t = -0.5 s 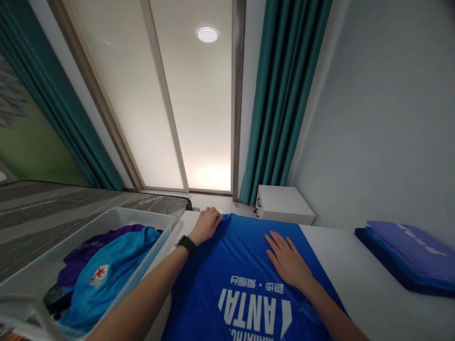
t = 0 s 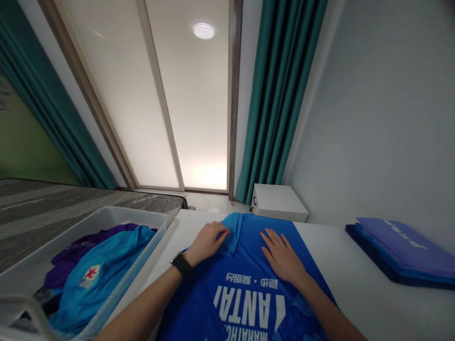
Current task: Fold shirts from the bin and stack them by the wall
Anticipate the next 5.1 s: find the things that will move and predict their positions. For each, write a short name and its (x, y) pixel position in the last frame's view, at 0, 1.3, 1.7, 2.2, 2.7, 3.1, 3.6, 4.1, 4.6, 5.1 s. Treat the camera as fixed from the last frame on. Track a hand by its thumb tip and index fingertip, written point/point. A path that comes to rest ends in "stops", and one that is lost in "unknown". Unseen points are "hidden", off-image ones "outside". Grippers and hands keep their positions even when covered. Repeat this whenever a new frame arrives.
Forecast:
blue Yantai Marathon T-shirt: (247, 284) (249, 284) (248, 284) (251, 285) (250, 286) (249, 286) (250, 286) (248, 284) (247, 273) (247, 276)
left hand: (228, 233)/(230, 238) (238, 245)/(238, 249) (237, 245)/(238, 250) (237, 246)/(238, 250) (233, 233)/(234, 238) (214, 225)/(213, 226) (218, 228)/(220, 225) (210, 222)/(211, 222) (204, 188)/(204, 187) (204, 195)/(204, 194)
right hand: (263, 248)/(261, 234) (294, 218)/(289, 216) (290, 218)/(288, 222) (284, 230)/(282, 236) (277, 266)/(274, 271) (277, 267)/(273, 271) (295, 243)/(290, 242) (287, 226)/(287, 227) (297, 191)/(296, 189) (294, 203)/(293, 201)

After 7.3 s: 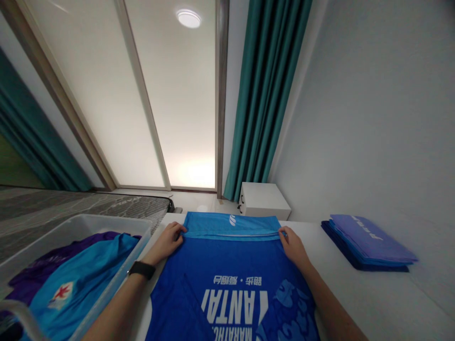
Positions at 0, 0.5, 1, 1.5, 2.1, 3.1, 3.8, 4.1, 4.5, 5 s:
right hand: (280, 234)/(278, 234) (280, 236)/(277, 236) (279, 235)/(277, 235) (283, 240)/(280, 238) (278, 236)/(281, 240) (286, 243)/(282, 241) (287, 245)/(282, 241) stops

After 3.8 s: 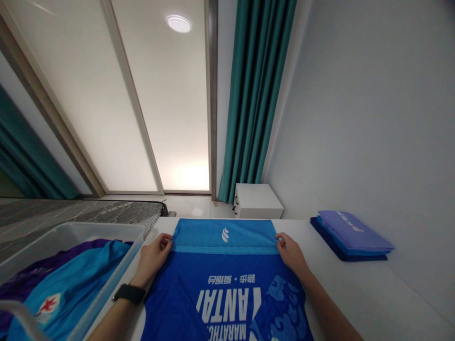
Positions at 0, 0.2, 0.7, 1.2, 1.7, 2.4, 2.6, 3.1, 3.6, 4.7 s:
left hand: (171, 242)/(171, 240) (172, 242)/(172, 241) (172, 241)/(173, 241) (175, 244)/(176, 242) (175, 244)/(176, 242) (169, 238)/(174, 240) (167, 238)/(173, 240) (170, 241)/(175, 240) (181, 223)/(183, 218) (181, 221)/(182, 223)
right hand: (279, 242)/(274, 239) (280, 242)/(276, 239) (281, 242)/(277, 239) (281, 244)/(275, 238) (281, 243)/(276, 239) (184, 265)/(176, 259) (170, 269)/(165, 259) (192, 234)/(187, 224) (190, 238)/(183, 228) (172, 269)/(166, 252)

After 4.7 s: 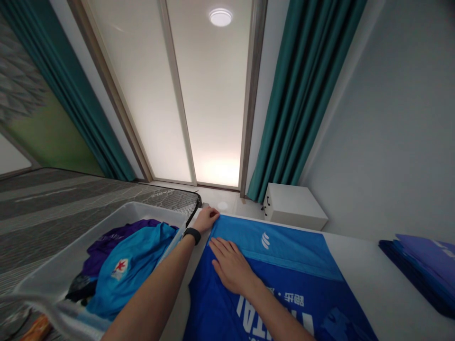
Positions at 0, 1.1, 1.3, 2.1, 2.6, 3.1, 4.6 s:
left hand: (218, 215)/(219, 217) (212, 232)/(217, 224) (211, 235)/(216, 227) (214, 235)/(217, 225) (294, 268)/(300, 257) (318, 272)/(323, 269) (316, 272)/(322, 268)
right hand: (213, 261)/(207, 243) (216, 258)/(213, 241) (215, 259)/(212, 243) (282, 260)/(280, 243) (316, 257)/(309, 245) (345, 262)/(336, 267) (322, 231)/(317, 226)

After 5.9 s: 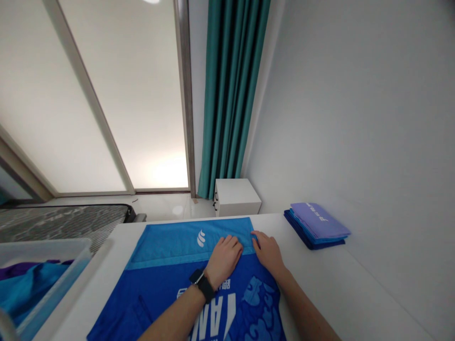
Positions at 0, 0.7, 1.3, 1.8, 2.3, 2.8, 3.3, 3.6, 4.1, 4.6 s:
left hand: (241, 249)/(242, 253) (236, 251)/(236, 254) (227, 240)/(226, 225) (223, 239)/(218, 224) (184, 240)/(182, 226) (163, 240)/(157, 227) (163, 240)/(158, 227) (144, 235)/(147, 226) (139, 227)/(143, 225) (146, 226)/(148, 227)
right hand: (255, 239)/(250, 235) (256, 239)/(250, 236) (242, 234)/(237, 224) (228, 235)/(231, 221) (228, 235)/(231, 221) (234, 232)/(240, 219) (234, 230)/(240, 218) (245, 227)/(247, 217) (252, 226)/(249, 218) (254, 220)/(250, 216)

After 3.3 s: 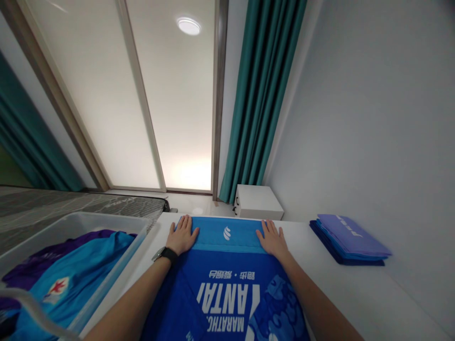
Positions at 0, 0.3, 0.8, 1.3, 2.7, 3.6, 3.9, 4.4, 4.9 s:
blue Yantai Marathon T-shirt: (228, 281) (228, 281) (228, 281) (229, 281) (228, 282) (229, 284) (230, 288) (230, 315) (227, 323)
left hand: (197, 228)/(192, 218) (183, 222)/(184, 216) (179, 215)/(181, 214) (184, 215)/(185, 217) (185, 219)/(187, 218) (181, 215)/(181, 215) (176, 217)/(177, 218) (164, 248)/(162, 250) (161, 293)/(162, 291)
right hand: (257, 230)/(263, 221) (268, 229)/(270, 221) (276, 229)/(272, 222) (278, 224)/(273, 220) (271, 224)/(269, 224) (277, 222)/(275, 221) (282, 225)/(281, 225) (297, 258)/(294, 258) (290, 289)/(292, 294)

